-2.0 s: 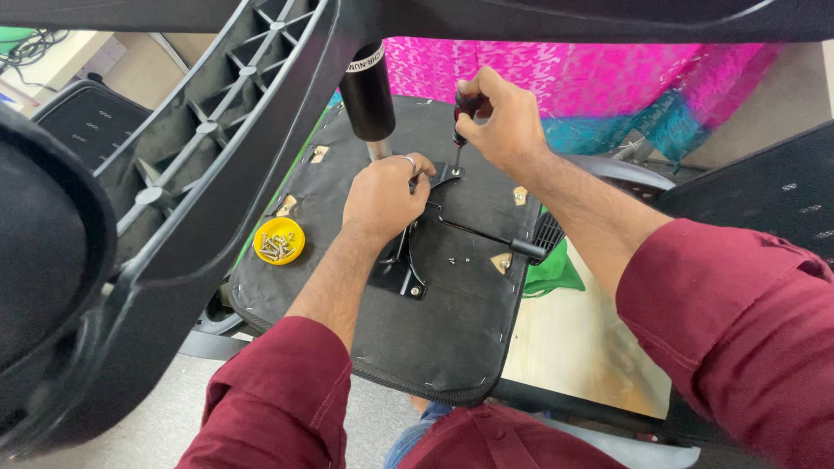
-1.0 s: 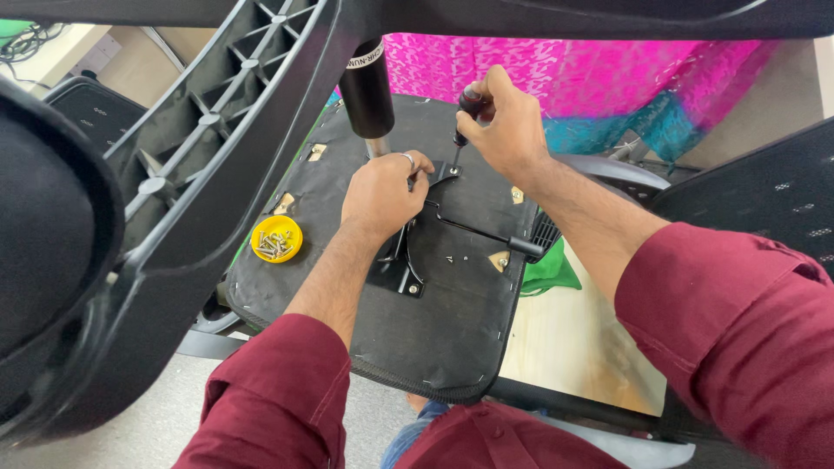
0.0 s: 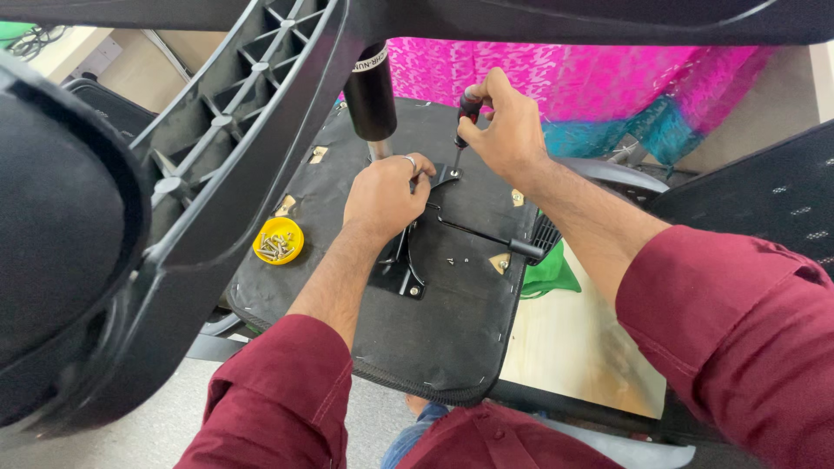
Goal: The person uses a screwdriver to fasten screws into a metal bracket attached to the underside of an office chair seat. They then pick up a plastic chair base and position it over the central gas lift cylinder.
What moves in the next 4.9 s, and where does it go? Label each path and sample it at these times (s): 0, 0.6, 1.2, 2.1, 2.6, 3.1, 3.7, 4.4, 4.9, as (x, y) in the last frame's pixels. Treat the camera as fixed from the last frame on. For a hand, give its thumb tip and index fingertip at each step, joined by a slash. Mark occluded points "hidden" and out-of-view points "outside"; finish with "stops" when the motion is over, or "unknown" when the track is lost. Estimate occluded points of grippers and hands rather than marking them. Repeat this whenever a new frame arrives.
red and black screwdriver: (467, 124) (475, 125) (456, 223) (311, 277) (275, 256) (270, 247) (270, 239) (321, 224) (363, 224)
left hand: (422, 179)/(428, 172) (422, 178)/(428, 170) (396, 222)/(399, 215) (315, 296)/(312, 290) (290, 310)/(287, 306) (238, 257)/(237, 245) (263, 260)/(264, 257) (259, 255)/(263, 249) (355, 192)/(358, 169)
right hand: (461, 121)/(481, 97) (471, 118)/(498, 95) (449, 232)/(455, 202) (293, 281)/(307, 257) (258, 258)/(267, 232) (257, 251)/(270, 225) (261, 244)/(273, 222) (329, 179)/(349, 176) (378, 149)/(397, 148)

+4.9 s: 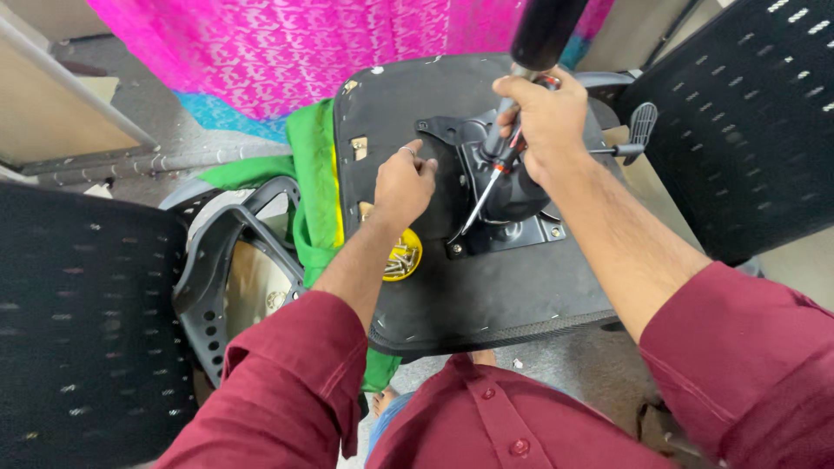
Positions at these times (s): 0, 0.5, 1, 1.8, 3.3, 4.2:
red and black screwdriver: (498, 167) (498, 156) (499, 156) (503, 146) (493, 110) (458, 92)
left hand: (431, 162)/(415, 142) (430, 158)/(409, 129) (427, 159)/(410, 127) (421, 171)/(417, 155) (430, 168)/(427, 163) (428, 171)/(426, 168)
right hand: (501, 83)/(514, 76) (493, 86)/(504, 80) (493, 80)/(506, 82) (490, 77)/(502, 80) (472, 102)/(501, 67) (444, 110)/(470, 41)

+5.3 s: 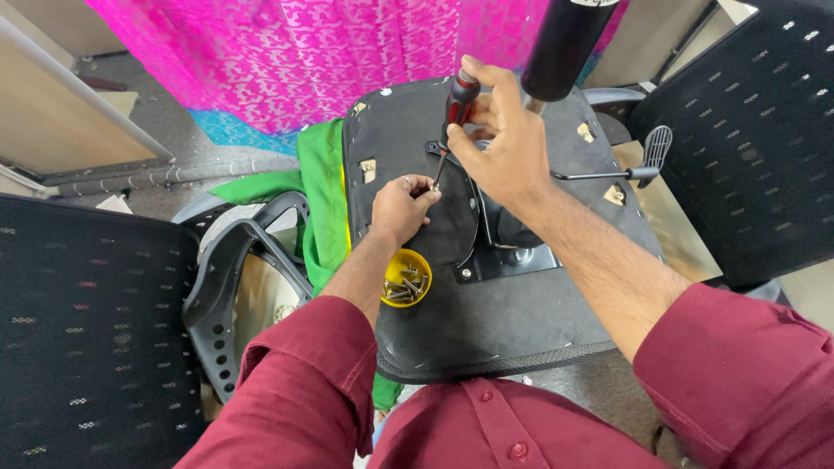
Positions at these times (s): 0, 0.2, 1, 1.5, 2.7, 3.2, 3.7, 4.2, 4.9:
red and black screwdriver: (455, 117) (454, 114) (457, 112) (442, 67) (443, 66) (437, 76) (444, 64) stops
small silver screw: (434, 190) (435, 190) (432, 179) (425, 131) (428, 135) (418, 134) (418, 125) stops
left hand: (437, 194)/(434, 188) (437, 194)/(434, 187) (436, 182)/(435, 175) (426, 135)/(422, 125) (432, 166)/(422, 142) (422, 138)/(410, 123) (415, 124)/(410, 118) (421, 128)/(416, 107) (422, 130)/(417, 99)
right hand: (450, 130)/(473, 64) (444, 130)/(472, 69) (453, 122)/(468, 60) (440, 62)/(449, 26) (430, 68)/(448, 35) (425, 73)/(450, 45) (434, 65)/(458, 36) stops

